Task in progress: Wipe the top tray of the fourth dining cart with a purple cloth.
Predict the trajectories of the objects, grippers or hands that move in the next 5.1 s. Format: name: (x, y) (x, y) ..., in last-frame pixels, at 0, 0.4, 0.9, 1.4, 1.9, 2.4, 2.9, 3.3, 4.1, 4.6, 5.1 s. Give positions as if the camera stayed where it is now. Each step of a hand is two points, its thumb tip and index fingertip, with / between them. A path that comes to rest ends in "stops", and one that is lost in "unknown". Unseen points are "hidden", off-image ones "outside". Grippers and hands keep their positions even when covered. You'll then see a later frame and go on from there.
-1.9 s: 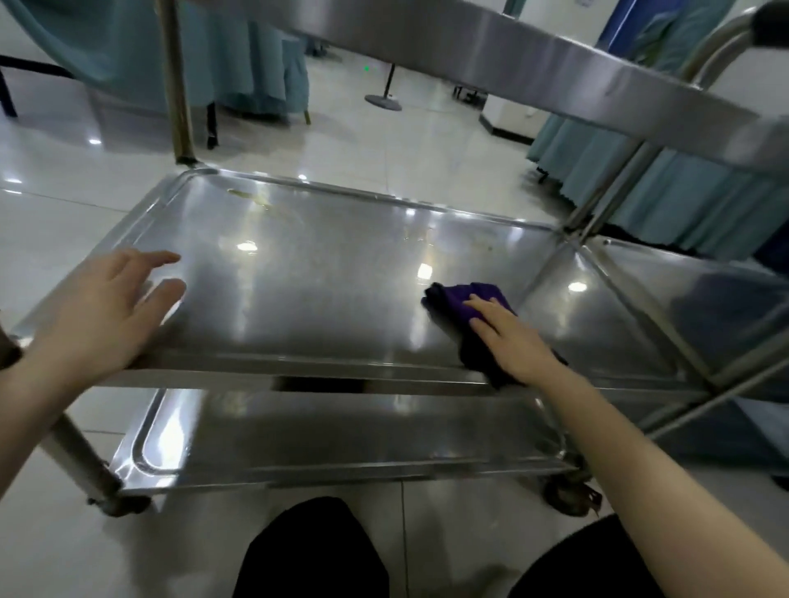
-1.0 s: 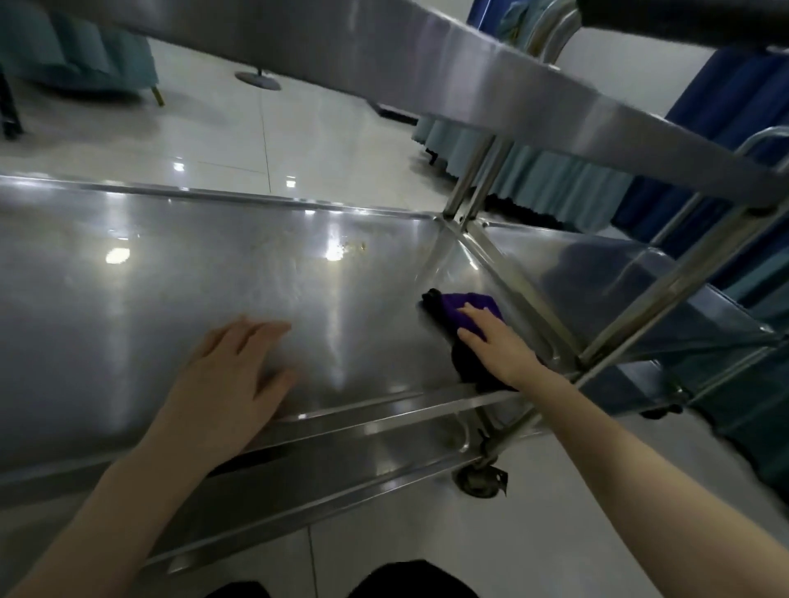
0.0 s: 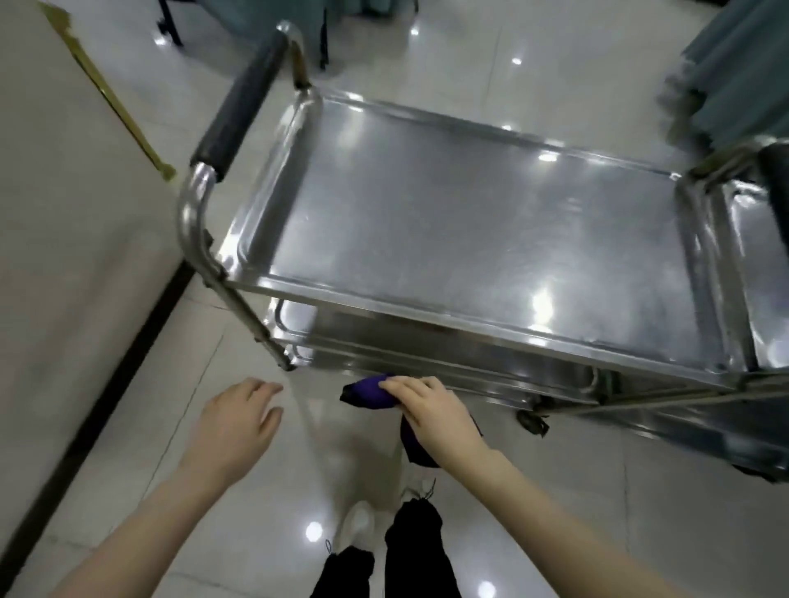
purple cloth: (397, 409) (210, 178) outside outside outside outside (452, 5) (508, 52) (544, 73) (540, 130) (545, 245)
left hand: (278, 406)/(274, 397) (11, 257)/(18, 227) outside outside outside outside outside outside (635, 96)/(641, 112) (602, 143)/(605, 158) (565, 235)/(577, 250)
right hand: (404, 401)/(381, 375) (219, 169)/(176, 128) outside outside outside outside outside/(479, 2) (501, 68)/(545, 34) (549, 73)/(560, 85) (545, 133)/(549, 148) (544, 243)/(551, 253)

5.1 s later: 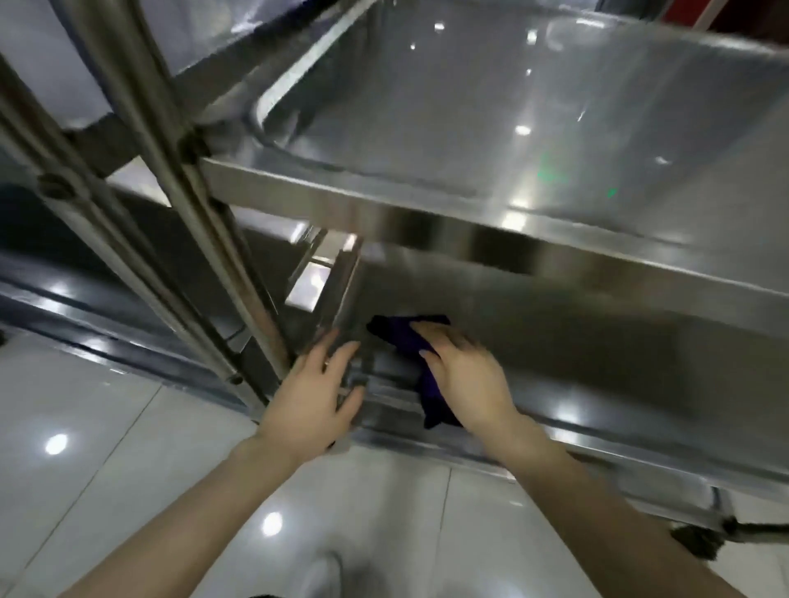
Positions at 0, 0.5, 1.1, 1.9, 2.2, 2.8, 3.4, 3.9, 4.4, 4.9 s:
purple cloth: (422, 355) (391, 356) (376, 346) (385, 304) (444, 376) (486, 350) (549, 351) (583, 397) (582, 387) (584, 339)
left hand: (361, 386)/(354, 337) (355, 356)/(344, 305) (341, 348)/(342, 302) (351, 355)/(345, 307) (394, 340)/(395, 306) (427, 360)/(430, 330) (496, 365)/(493, 342) (508, 374)/(507, 354) (518, 376)/(516, 347) (518, 378)/(514, 350)
right hand: (426, 356)/(418, 329) (378, 349)/(365, 325) (357, 340)/(341, 324) (366, 296)/(358, 278) (422, 369)/(409, 344) (475, 345)/(469, 320) (539, 342)/(534, 318) (567, 390)/(555, 360) (571, 384)/(565, 355) (574, 336)/(577, 313)

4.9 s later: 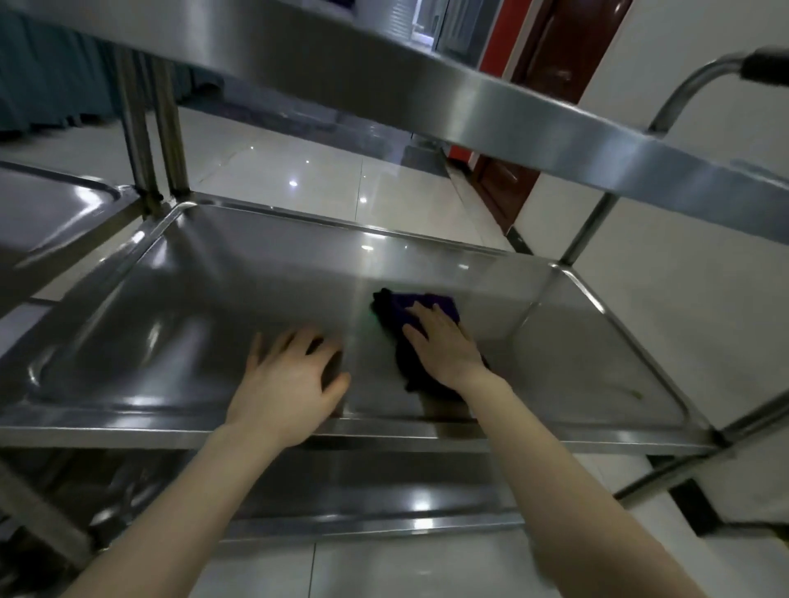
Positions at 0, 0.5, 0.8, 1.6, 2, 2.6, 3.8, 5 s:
purple cloth: (419, 330) (461, 318) (521, 393) (544, 326) (616, 397) (645, 400) (506, 312) (604, 368)
left hand: (347, 373)/(342, 346) (372, 369)/(343, 351) (458, 356)/(449, 330) (509, 366)/(493, 342) (557, 372)/(547, 346) (587, 385)/(552, 353) (506, 364)/(469, 337) (509, 366)/(472, 343)
right hand: (408, 326)/(409, 307) (450, 311)/(447, 294) (510, 404)/(485, 373) (537, 321)/(532, 304) (608, 398)/(586, 370) (635, 399)/(617, 371) (495, 310)/(488, 295) (588, 362)/(586, 342)

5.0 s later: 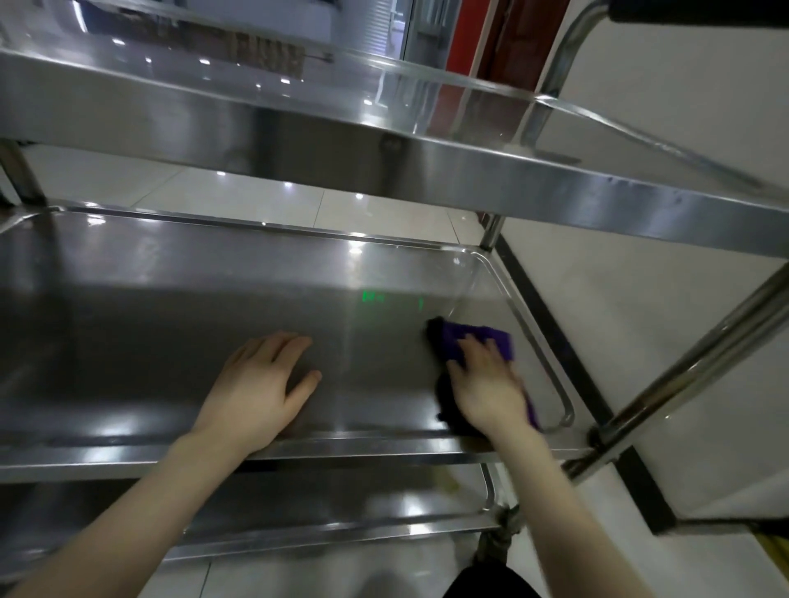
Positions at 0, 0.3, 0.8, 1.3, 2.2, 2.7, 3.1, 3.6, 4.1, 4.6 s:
purple cloth: (476, 365) (378, 371) (303, 377) (403, 391) outside (83, 338) outside outside (46, 464) (33, 590)
left hand: (315, 373)/(303, 346) (274, 383)/(270, 358) (225, 381)/(222, 357) (148, 405)/(160, 367) outside outside outside outside outside outside
right hand: (454, 360)/(463, 337) (362, 373)/(364, 341) (265, 388)/(281, 350) (378, 386)/(389, 354) outside (48, 339)/(61, 307) outside outside (1, 501)/(9, 453) outside/(2, 565)

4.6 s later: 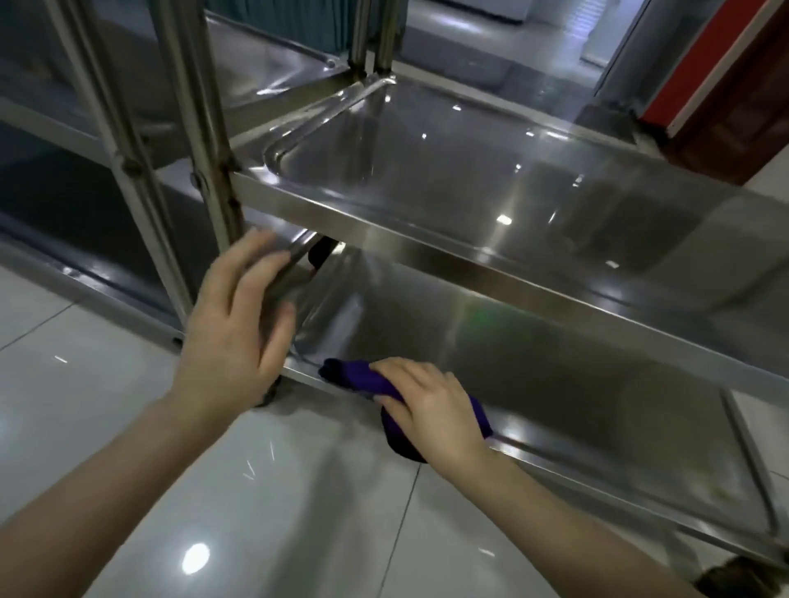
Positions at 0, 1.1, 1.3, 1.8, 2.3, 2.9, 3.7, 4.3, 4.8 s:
purple cloth: (397, 399) (342, 365) (354, 320) (398, 332) (429, 351) (445, 359) (476, 336) (516, 353) (547, 356)
left hand: (291, 303)/(282, 253) (294, 390)/(296, 370) (300, 393)/(296, 375) (356, 397)/(352, 366) (372, 413)/(363, 383) (371, 405)/(369, 377) (389, 404)/(367, 385) (487, 411)/(480, 383) (508, 416)/(490, 379)
right hand: (379, 397)/(374, 369) (324, 367)/(310, 351) (344, 315)/(337, 301) (393, 327)/(385, 313) (423, 345)/(415, 329) (441, 354)/(436, 338) (465, 326)/(463, 310) (503, 346)/(500, 329) (541, 346)/(538, 330)

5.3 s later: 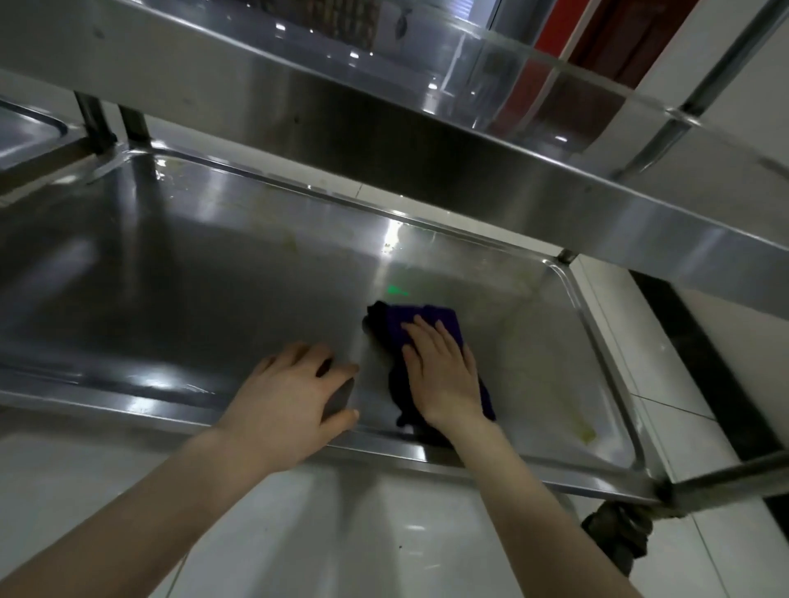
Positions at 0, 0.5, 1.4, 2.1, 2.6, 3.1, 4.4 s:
purple cloth: (425, 358) (464, 416) (502, 320) (538, 358) (564, 345) (593, 366) (384, 431)
left hand: (357, 415)/(347, 378) (393, 400)/(375, 371) (439, 416)/(426, 376) (452, 407)/(436, 366) (458, 415)/(447, 364) (460, 411)/(450, 359) (138, 412)/(147, 366)
right hand: (410, 343)/(407, 318) (446, 414)/(433, 386) (489, 311)/(490, 294) (527, 352)/(524, 329) (553, 337)/(550, 320) (583, 355)/(579, 337) (367, 442)/(376, 416)

